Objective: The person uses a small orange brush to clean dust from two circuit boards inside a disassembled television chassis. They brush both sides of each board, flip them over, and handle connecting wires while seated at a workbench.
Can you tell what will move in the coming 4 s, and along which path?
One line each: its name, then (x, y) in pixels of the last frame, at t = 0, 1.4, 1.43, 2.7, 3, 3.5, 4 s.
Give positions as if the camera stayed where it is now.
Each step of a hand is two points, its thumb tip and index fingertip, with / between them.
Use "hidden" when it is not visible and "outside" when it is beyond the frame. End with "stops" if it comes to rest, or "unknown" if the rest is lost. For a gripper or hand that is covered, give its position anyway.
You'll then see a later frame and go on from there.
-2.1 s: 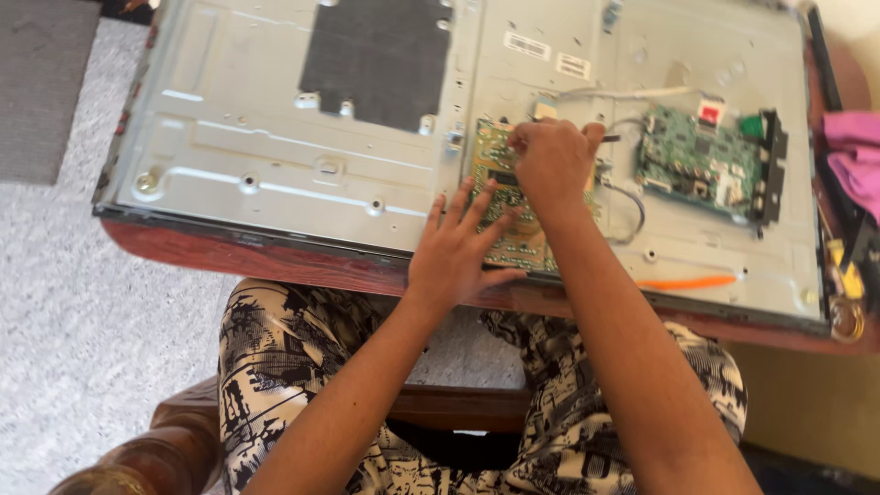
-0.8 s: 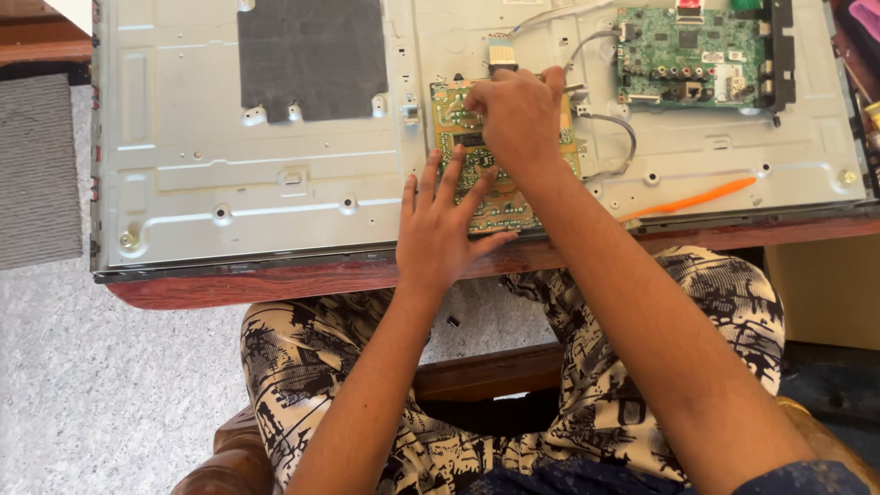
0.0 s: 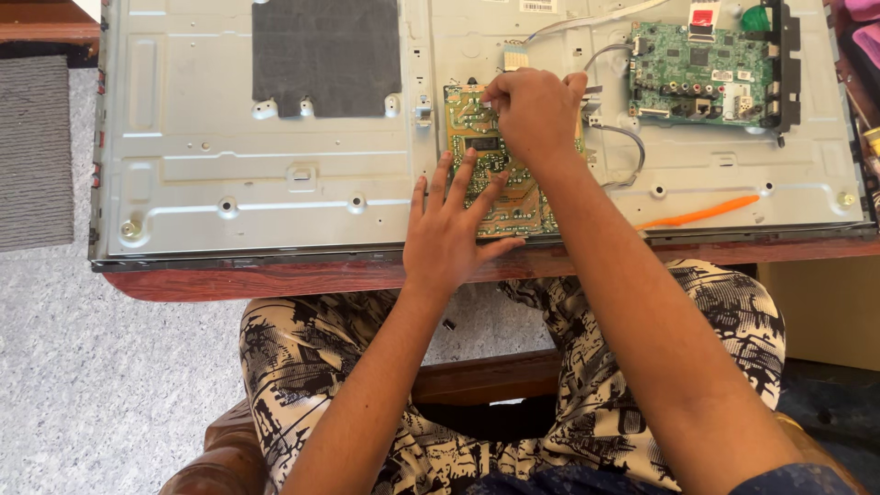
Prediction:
small red and black screwdriver: (546, 98) (542, 100) (542, 102) (508, 102) (512, 104) (510, 99) (509, 95)
right hand: (500, 95)/(490, 103) (493, 99)/(486, 106) (493, 99)/(486, 106) (462, 103)/(455, 116) (464, 108)/(458, 118) (466, 102)/(453, 105) (463, 97)/(453, 104)

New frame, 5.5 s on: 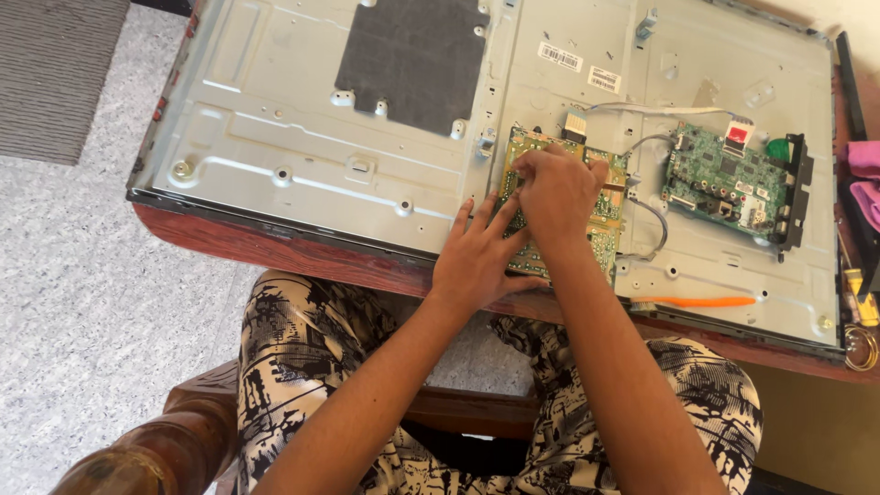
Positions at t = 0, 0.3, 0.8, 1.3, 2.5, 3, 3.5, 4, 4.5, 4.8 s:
orange toothbrush: (687, 301) (687, 301) (687, 301) (687, 301) (687, 301) (687, 301) (687, 301) (687, 301) (687, 301) (669, 299)
small red and black screwdriver: (572, 179) (575, 162) (574, 166) (576, 174) (574, 166) (576, 171) (577, 155) (586, 178) (743, 305) (723, 304)
left hand: (543, 285)/(537, 222) (545, 285)/(539, 224) (545, 287)/(538, 222) (545, 285)/(539, 222) (547, 287)/(540, 221) (544, 285)/(538, 222) (546, 284)/(537, 221) (545, 287)/(541, 223) (555, 297)/(561, 226) (552, 301)/(559, 237)
right hand: (530, 166)/(519, 169) (530, 147)/(521, 150) (530, 154)/(519, 157) (529, 161)/(521, 164) (533, 152)/(521, 155) (530, 155)/(521, 160) (538, 143)/(524, 146) (544, 164)/(532, 167) (704, 322)/(715, 295) (687, 320)/(706, 292)

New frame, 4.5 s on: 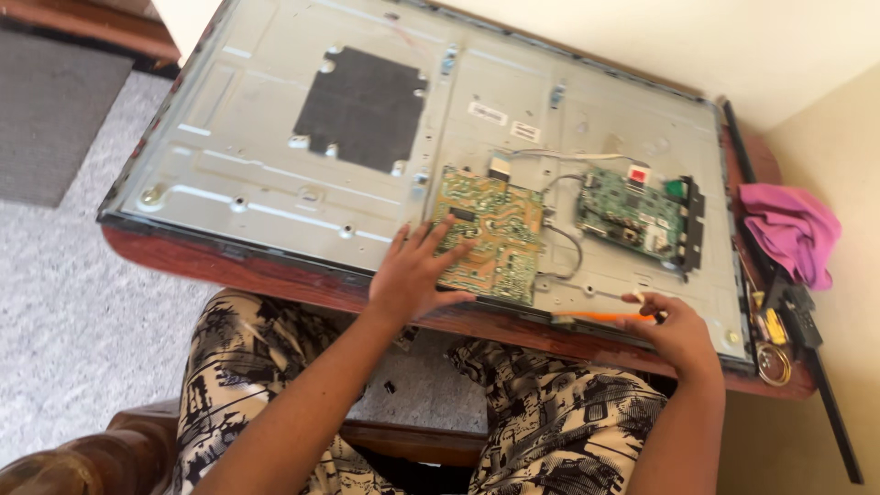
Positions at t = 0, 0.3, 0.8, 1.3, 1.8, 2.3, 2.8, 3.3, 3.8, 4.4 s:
orange toothbrush: (605, 318) (594, 310) (616, 221) (484, 206) (499, 204) (501, 217) (504, 224) (554, 217) (574, 205) (455, 280)
small red and black screwdriver: (649, 307) (640, 311) (635, 256) hidden hidden hidden hidden (578, 235) (602, 239) (519, 312)
left hand: (474, 301)/(476, 238) (472, 305)/(474, 247) (467, 302)/(469, 244) (470, 300)/(471, 241) (471, 299)/(473, 239) (471, 300)/(472, 239) (472, 301)/(471, 239) (470, 299)/(469, 240) (468, 303)/(467, 243) (460, 278)/(476, 284)
right hand: (618, 324)/(628, 301) (612, 328)/(626, 302) (626, 262)/(624, 238) (491, 218)/(488, 198) (513, 218)/(509, 205) (513, 220)/(512, 211) (513, 232)/(510, 223) (563, 226)/(555, 216) (587, 231)/(575, 216) (496, 325)/(487, 299)

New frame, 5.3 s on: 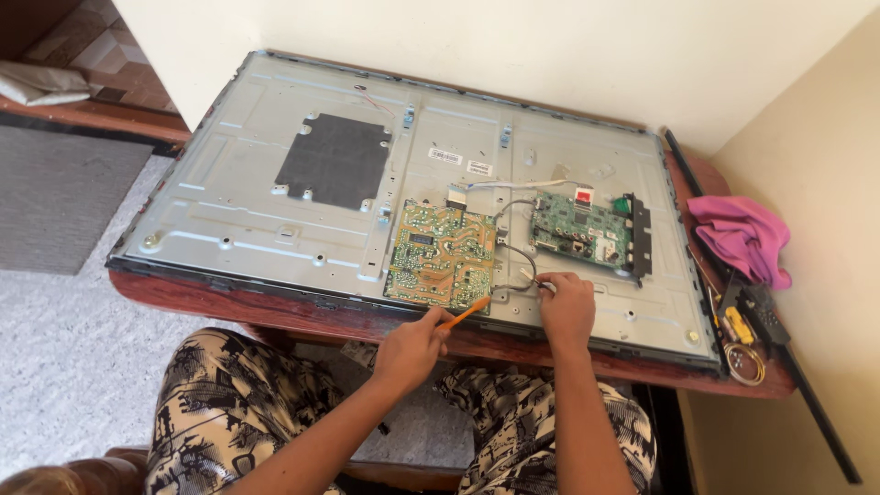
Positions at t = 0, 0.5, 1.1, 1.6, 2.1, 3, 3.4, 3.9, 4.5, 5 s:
orange toothbrush: (455, 320) (379, 300) (383, 311) (428, 320) (436, 319) (425, 309) (422, 307) (374, 282) (372, 288) (388, 285)
left hand: (447, 328)/(449, 323) (375, 307)/(376, 299) (376, 323)/(376, 316) (420, 331)/(421, 324) (422, 328)/(431, 326) (406, 341)/(429, 301) (412, 334)/(427, 296) (364, 310)/(378, 272) (361, 312)/(378, 276) (374, 309)/(393, 276)
right hand: (542, 288)/(539, 279) (487, 295)/(493, 275) (493, 294)/(493, 274) (489, 295)/(492, 275) (487, 298)/(492, 275) (485, 297)/(489, 265) stops

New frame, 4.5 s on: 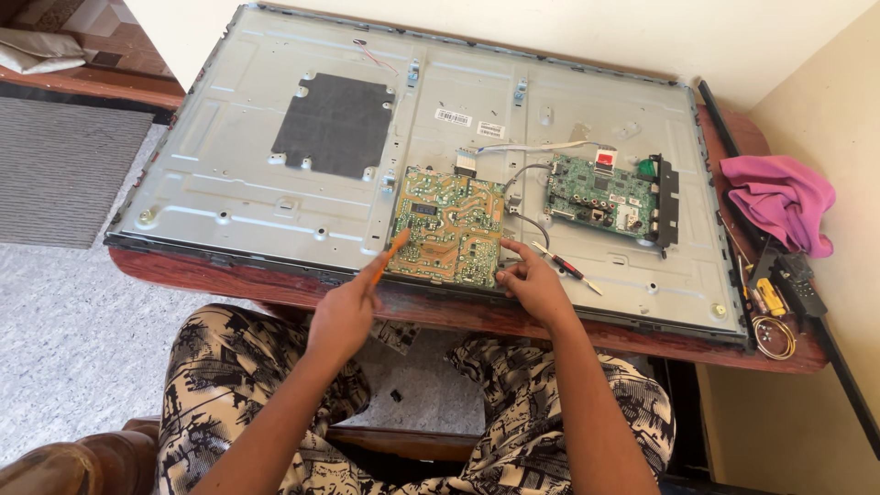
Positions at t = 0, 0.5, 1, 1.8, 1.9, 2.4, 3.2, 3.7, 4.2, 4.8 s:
orange toothbrush: (381, 265) (398, 262) (442, 264) (411, 255) (386, 244) (415, 266) (375, 237) (396, 228) (400, 216) (397, 197)
left hand: (369, 290)/(386, 253) (383, 288)/(402, 252) (416, 286)/(449, 249) (387, 276)/(418, 241) (364, 272)/(393, 233) (387, 297)/(419, 258) (350, 266)/(379, 226) (377, 256)/(395, 221) (382, 245)/(394, 213) (384, 221)/(397, 192)
right hand: (498, 276)/(501, 242) (502, 274)/(504, 240) (498, 273)/(503, 240) (497, 273)/(501, 240) (497, 274)/(501, 240) (495, 271)/(501, 241) (494, 276)/(503, 241) (682, 279)/(678, 275) (686, 288)/(684, 284) (524, 227)/(523, 227)

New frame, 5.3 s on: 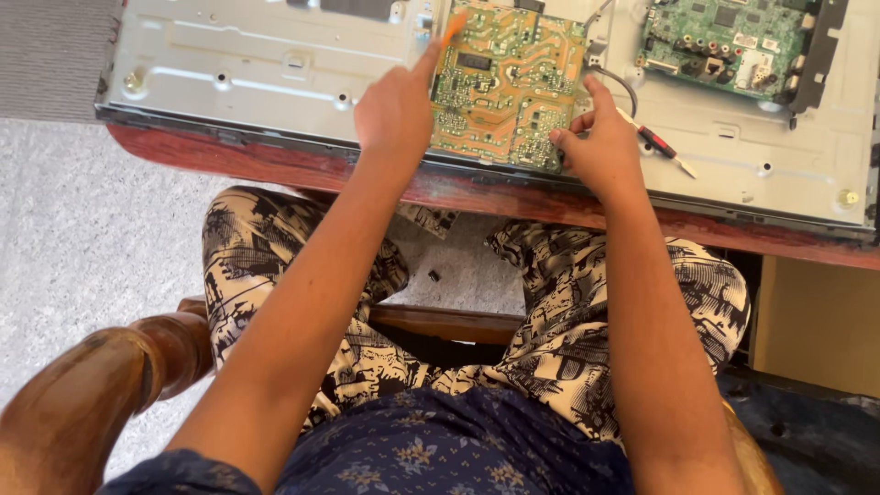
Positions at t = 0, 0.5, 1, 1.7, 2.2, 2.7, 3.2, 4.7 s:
orange toothbrush: (436, 52) (443, 26) (500, 72) (544, 71) (508, 69) (518, 102) (513, 100) (475, 132)
left hand: (410, 97)/(435, 39) (417, 71)/(441, 11) (480, 113)/(505, 56) (523, 103)/(544, 57) (469, 85)/(463, 51) (437, 115)/(427, 67) (440, 113)/(421, 64) (438, 114)/(420, 63)
right hand: (553, 138)/(587, 81) (550, 137)/(574, 80) (538, 127)/(569, 82) (546, 116)/(573, 71) (530, 105)/(521, 54) (548, 138)/(530, 104) (545, 133)/(524, 95) (513, 160)/(498, 135)

